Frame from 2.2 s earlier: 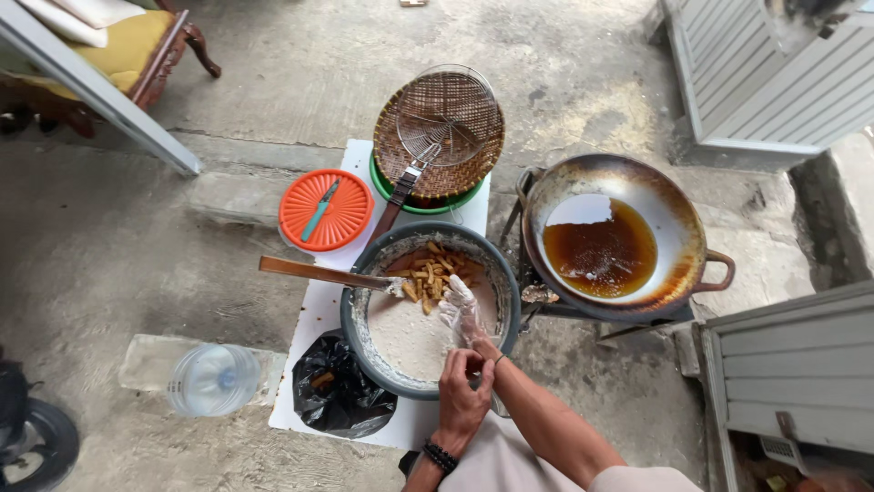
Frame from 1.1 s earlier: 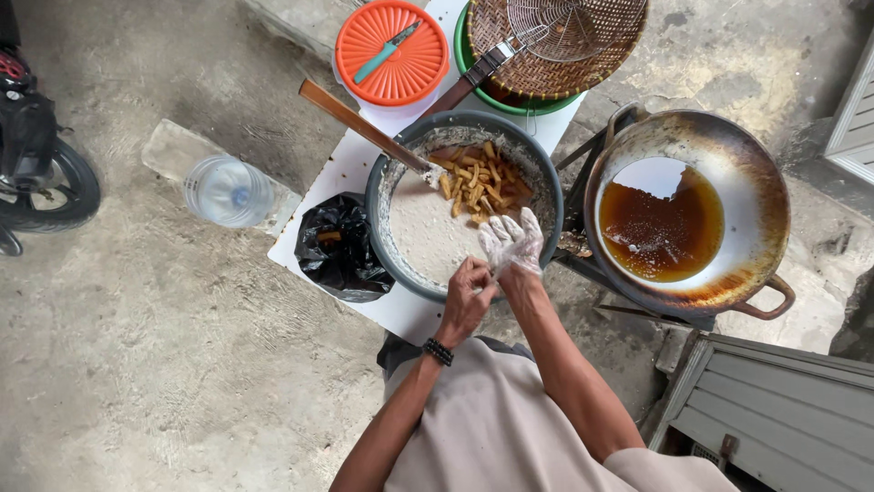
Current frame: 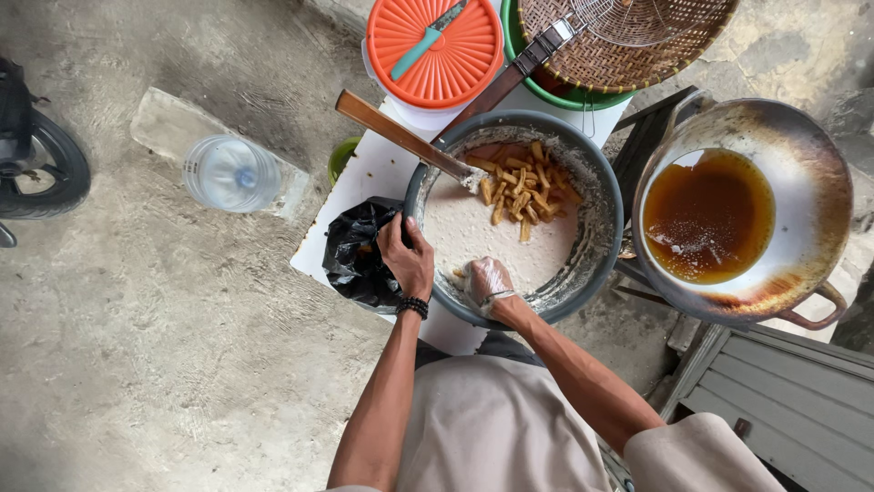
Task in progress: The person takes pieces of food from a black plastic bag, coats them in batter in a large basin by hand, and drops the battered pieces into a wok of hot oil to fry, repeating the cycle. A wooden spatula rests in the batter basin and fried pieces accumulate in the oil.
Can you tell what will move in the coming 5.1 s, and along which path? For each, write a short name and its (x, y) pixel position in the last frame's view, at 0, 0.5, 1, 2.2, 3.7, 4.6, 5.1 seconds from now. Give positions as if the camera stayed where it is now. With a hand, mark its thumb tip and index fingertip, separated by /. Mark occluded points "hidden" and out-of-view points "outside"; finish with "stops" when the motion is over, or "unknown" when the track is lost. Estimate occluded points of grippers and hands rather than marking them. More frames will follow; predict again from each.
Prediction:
yellow food strip: (462, 273) (462, 277) (463, 281) (680, 231) stops
yellow food strip: hidden hidden hidden hidden (513, 260) (472, 270) (484, 275)
left hand: (411, 217)/(401, 211) (420, 228)/(413, 223) (427, 230)/(419, 226) (460, 235)/(447, 233) (448, 237)/(438, 236) stops
right hand: (469, 280)/(471, 278) (474, 287)/(477, 287) (473, 291)/(477, 292) (735, 230)/(725, 242) (523, 264)/(519, 259) (472, 268)/(474, 270) (474, 288)/(477, 285)

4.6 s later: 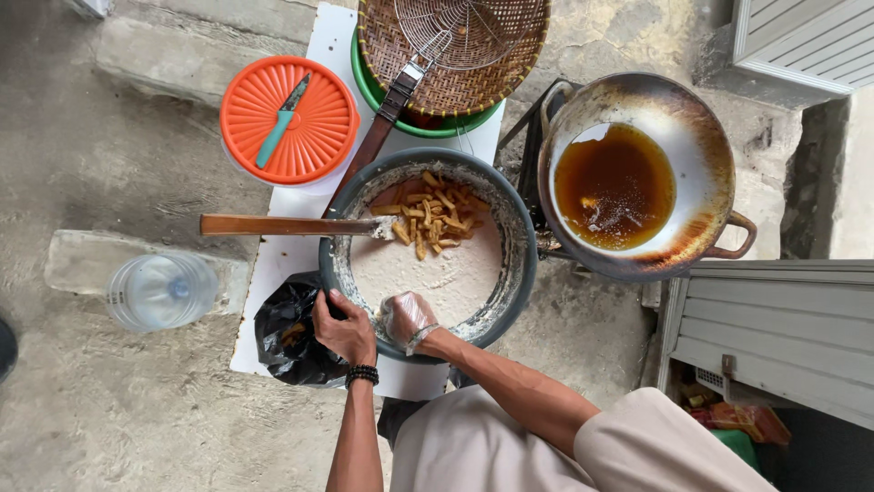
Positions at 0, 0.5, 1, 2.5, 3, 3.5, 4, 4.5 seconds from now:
yellow food strip: (386, 309) (403, 309) (418, 309) (383, 315) (585, 251) (606, 231) stops
left hand: (332, 290)/(323, 290) (333, 289)/(324, 291) (329, 294)/(323, 294) (323, 299)/(319, 298) (458, 371)/(446, 341) (547, 264)/(534, 245) (534, 267)/(534, 253) (536, 260)/(531, 253)
right hand: (385, 306)/(389, 307) (396, 326)/(399, 321) (428, 306)/(427, 304) (380, 315)/(377, 318) (612, 244)/(599, 235) (614, 227)/(611, 231) (668, 232)/(659, 235) (688, 233)/(677, 234)

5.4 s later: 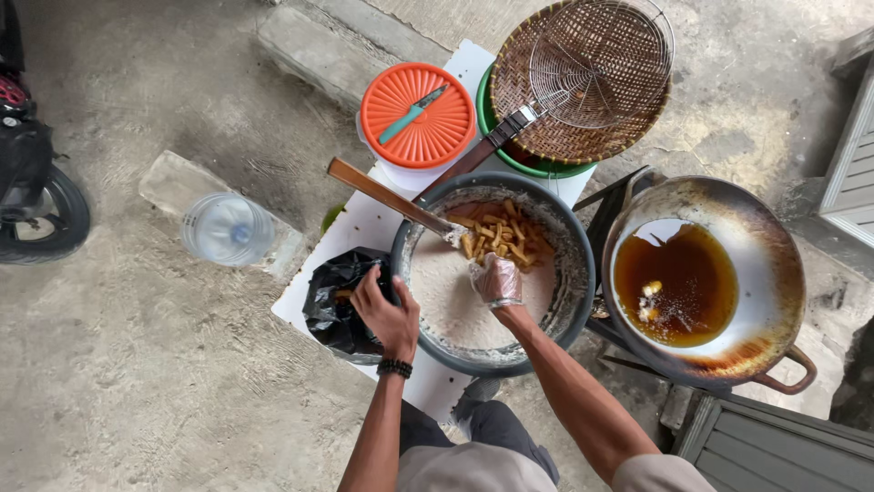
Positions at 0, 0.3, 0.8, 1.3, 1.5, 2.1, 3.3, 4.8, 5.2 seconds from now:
yellow food strip: (481, 261) (467, 276) (445, 294) (422, 311) (422, 313) hidden (634, 299) (639, 290) (639, 290)
left hand: (397, 277)/(379, 263) (391, 259)/(372, 245) (381, 256)/(371, 246) (386, 255)/(375, 249) (389, 255)/(377, 249) (392, 255)/(378, 251) (408, 257)/(393, 253) (393, 257)/(380, 254) (393, 256)/(380, 253)
right hand: (474, 263)/(485, 269) (465, 275)/(470, 279) (418, 314)/(420, 315) (417, 314)/(423, 315) (422, 314)/(423, 312) (441, 329)/(443, 327) (646, 283)/(646, 288) (427, 309)/(430, 309) (424, 312)/(428, 313)

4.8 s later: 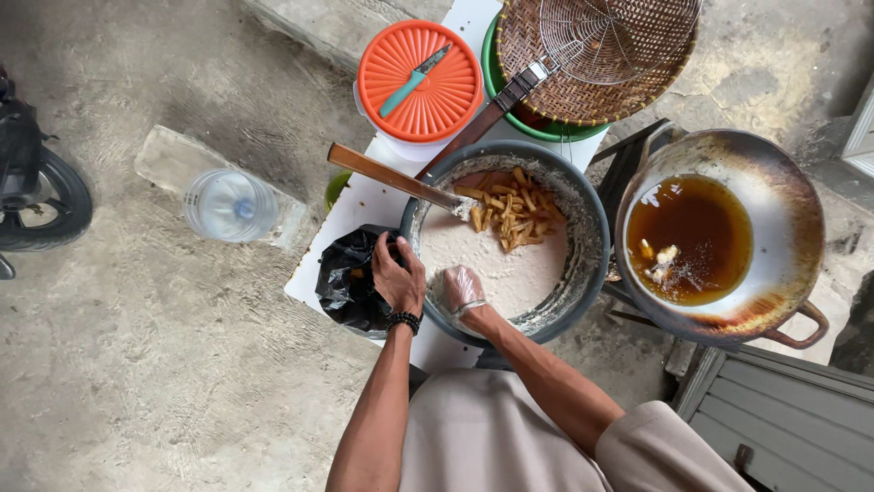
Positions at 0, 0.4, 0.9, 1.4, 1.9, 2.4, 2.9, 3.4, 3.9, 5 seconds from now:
yellow food strip: hidden (438, 289) (441, 289) (669, 256) (663, 264) (673, 273) (673, 273) hidden hidden hidden
yellow food strip: hidden hidden hidden hidden hidden hidden (537, 239) (483, 263) (446, 294) (450, 293)
yellow food strip: hidden hidden hidden hidden hidden hidden hidden (473, 258) (456, 245) (456, 245)
left hand: (401, 237)/(388, 233) (401, 236)/(387, 232) (404, 236)/(389, 231) (421, 239)/(405, 229) (428, 236)/(408, 229) (424, 238)/(406, 231) (417, 238)/(400, 232) stops
right hand: (437, 283)/(440, 283) (435, 287)/(438, 287) (450, 282)/(442, 284) (661, 257)/(660, 247) (652, 251)/(665, 263) (745, 248)/(729, 259) (536, 241)/(538, 238) (477, 270)/(477, 260) (453, 302)/(457, 303) (464, 294)/(454, 285)

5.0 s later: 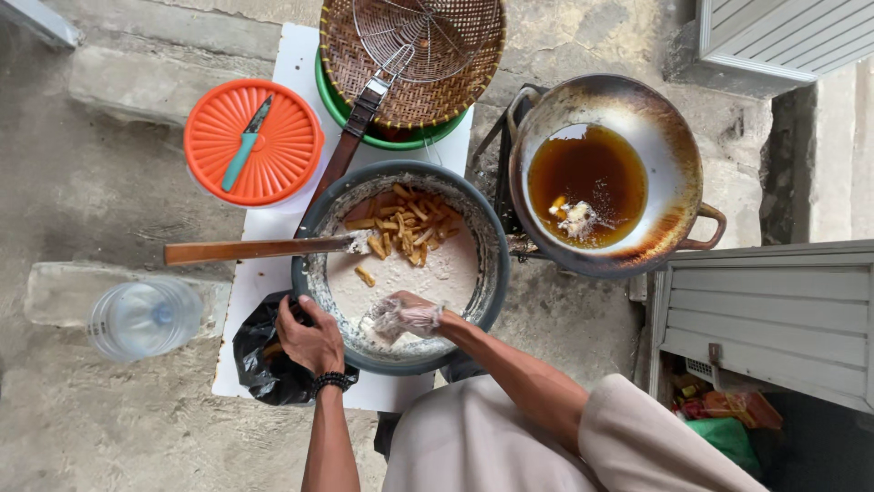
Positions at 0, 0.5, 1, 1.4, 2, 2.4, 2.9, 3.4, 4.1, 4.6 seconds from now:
yellow food strip: (374, 325) (583, 229) (595, 233) (585, 230) (585, 230) hidden hidden hidden hidden hidden
yellow food strip: (365, 276) (365, 276) (365, 276) (365, 276) (365, 266) (379, 304) (373, 328) (387, 314) (574, 227) (568, 225)
right hand: (385, 323)/(373, 317) (598, 218)/(585, 212) (603, 218)/(599, 225) (647, 196)/(635, 205) (377, 266)/(369, 262) (377, 312)/(371, 310) (363, 332)/(367, 329) (392, 313)/(388, 313) (578, 216)/(575, 215) (565, 208)/(568, 211)

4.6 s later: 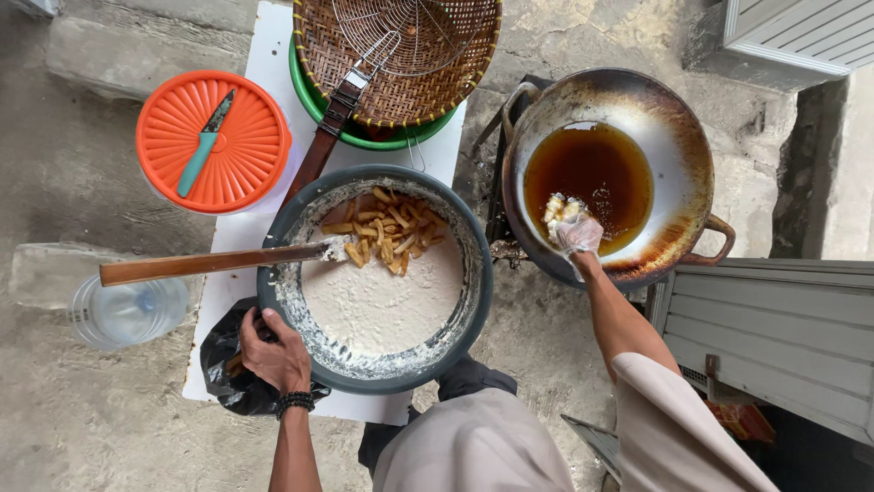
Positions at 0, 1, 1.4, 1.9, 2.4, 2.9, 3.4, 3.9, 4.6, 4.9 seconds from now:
yellow food strip: hidden (398, 265) (358, 329) (350, 346) (393, 318) (583, 247) (571, 243) (567, 246) (558, 251) (558, 251)
yellow food strip: hidden hidden hidden hidden hidden hidden hidden hidden (374, 294) (338, 326)
right hand: (556, 219)/(559, 223) (391, 270)/(395, 263) (355, 336)/(361, 334) (361, 356)/(353, 350) (409, 319)/(397, 310) (585, 231)/(585, 230) (575, 219)/(576, 227) (539, 232)/(535, 242) (382, 295)/(376, 293) (334, 337)/(339, 334)

